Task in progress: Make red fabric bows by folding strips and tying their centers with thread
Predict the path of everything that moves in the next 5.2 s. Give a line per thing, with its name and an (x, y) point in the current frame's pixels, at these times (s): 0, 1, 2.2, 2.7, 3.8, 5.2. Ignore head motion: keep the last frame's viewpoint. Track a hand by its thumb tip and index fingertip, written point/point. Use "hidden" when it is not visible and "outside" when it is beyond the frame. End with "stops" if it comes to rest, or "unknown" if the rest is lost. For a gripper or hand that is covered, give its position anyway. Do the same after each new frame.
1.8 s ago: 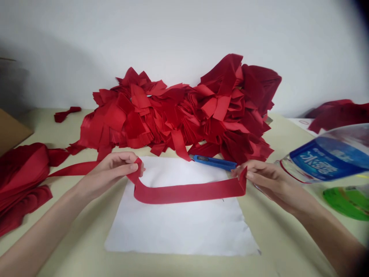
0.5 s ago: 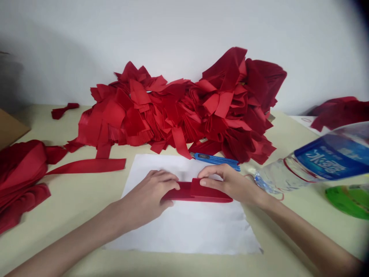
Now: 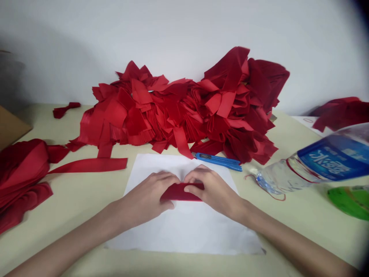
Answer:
red fabric strip: (182, 192) (178, 191) (179, 191) (188, 191) (190, 192) (183, 193)
left hand: (172, 202)/(183, 187) (156, 182)/(157, 185) (150, 194)/(163, 197) (133, 197)/(181, 195) (136, 195)/(182, 196) (154, 192)/(185, 193)
right hand: (188, 186)/(185, 188) (187, 187)/(184, 189) (186, 188)/(186, 188) (208, 166)/(202, 166) (224, 192)/(221, 193) (189, 200)/(186, 194)

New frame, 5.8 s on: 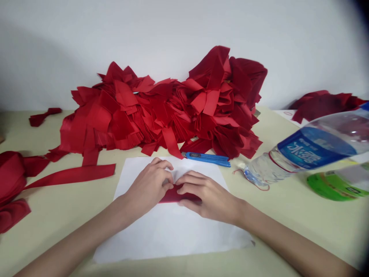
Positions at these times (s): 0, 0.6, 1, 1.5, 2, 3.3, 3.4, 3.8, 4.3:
red fabric strip: (174, 194) (176, 193) (178, 194) (178, 193) (180, 193) (179, 188) (179, 188) (179, 188) (183, 188)
left hand: (170, 179)/(173, 189) (167, 183)/(173, 188) (173, 184)/(175, 189) (172, 184)/(177, 189) (176, 184)/(177, 192) (180, 186)/(177, 193) (181, 186)/(178, 193) (180, 186)/(178, 193) (180, 185)/(186, 182)
right hand: (181, 202)/(179, 200) (184, 188)/(181, 188) (184, 188)/(179, 187) (185, 188)/(181, 185) (186, 183)/(184, 191) (188, 189)/(180, 185) (189, 189)/(179, 184) (189, 189)/(179, 188) (189, 182)/(183, 184)

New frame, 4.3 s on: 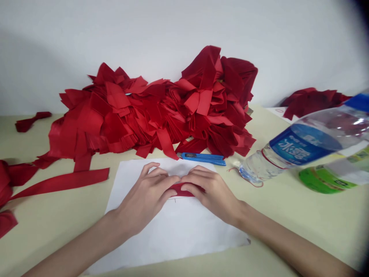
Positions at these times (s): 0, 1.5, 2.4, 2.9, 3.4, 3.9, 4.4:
red fabric strip: (178, 189) (178, 209) (176, 198) (180, 176) (175, 198) stops
left hand: (175, 186)/(181, 183) (170, 201)/(165, 209) (172, 190)/(175, 198) (162, 185)/(170, 185) (171, 201)/(171, 211) (171, 197)/(173, 210) (168, 192)/(167, 199)
right hand: (184, 183)/(179, 185) (188, 194)/(190, 196) (179, 190)/(177, 195) (197, 176)/(193, 177) (179, 209)/(181, 209) (181, 200)/(178, 206) (183, 190)/(181, 196)

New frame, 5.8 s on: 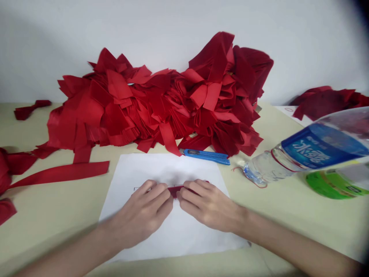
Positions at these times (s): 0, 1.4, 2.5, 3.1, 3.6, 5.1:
left hand: (164, 202)/(169, 206) (167, 195)/(167, 204) (172, 190)/(163, 200) (175, 190)/(166, 198) (171, 197)/(168, 202) (175, 193)/(168, 205)
right hand: (184, 202)/(183, 202) (179, 194)/(183, 195) (182, 193)/(181, 195) (183, 193)/(185, 194) (185, 193)/(188, 200) (180, 193)/(183, 198)

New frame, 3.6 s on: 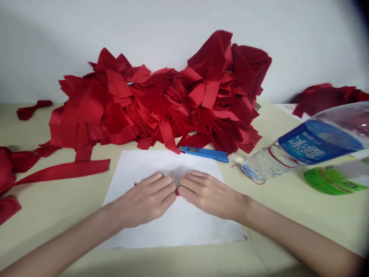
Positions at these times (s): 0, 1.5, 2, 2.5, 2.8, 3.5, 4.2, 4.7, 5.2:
red fabric strip: (176, 191) (174, 189) (173, 189) (173, 187) (172, 186) (169, 183) (172, 182) stops
left hand: (170, 193)/(168, 199) (174, 189)/(168, 201) (171, 187)/(173, 195) (172, 184)/(172, 193) (182, 219)/(188, 212) (164, 183)/(171, 184) (168, 179)/(169, 190) (167, 177)/(167, 190) (168, 179)/(170, 189)
right hand: (184, 189)/(187, 196) (179, 190)/(182, 194) (176, 189)/(177, 186) (174, 189)/(175, 189) (177, 185)/(175, 186) (174, 182)/(171, 184) (190, 165)/(186, 162) (204, 181)/(200, 180) (197, 178)/(192, 173)

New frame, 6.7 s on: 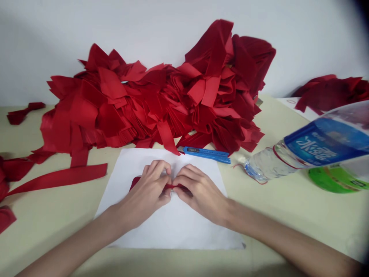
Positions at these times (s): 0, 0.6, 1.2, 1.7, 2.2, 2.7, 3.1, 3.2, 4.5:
red fabric strip: (171, 186) (171, 186) (175, 192) (178, 194) (180, 195) (181, 195) (181, 193) (181, 193) (179, 196)
thin thread: hidden hidden (231, 176) (186, 195) stops
left hand: (166, 186)/(168, 193) (165, 186)/(170, 193) (179, 191)/(184, 185) (181, 192)/(190, 202) (184, 194)/(188, 203) (185, 195)/(186, 204) (184, 192)/(188, 197) (183, 192)/(186, 198) (181, 191)/(193, 188)
right hand: (176, 186)/(175, 189) (250, 173)/(237, 161) (234, 173)/(231, 176) (185, 192)/(184, 196) (191, 186)/(203, 189) (184, 190)/(193, 189) (183, 189)/(186, 193) (183, 189)/(186, 199) (188, 193)/(185, 197)

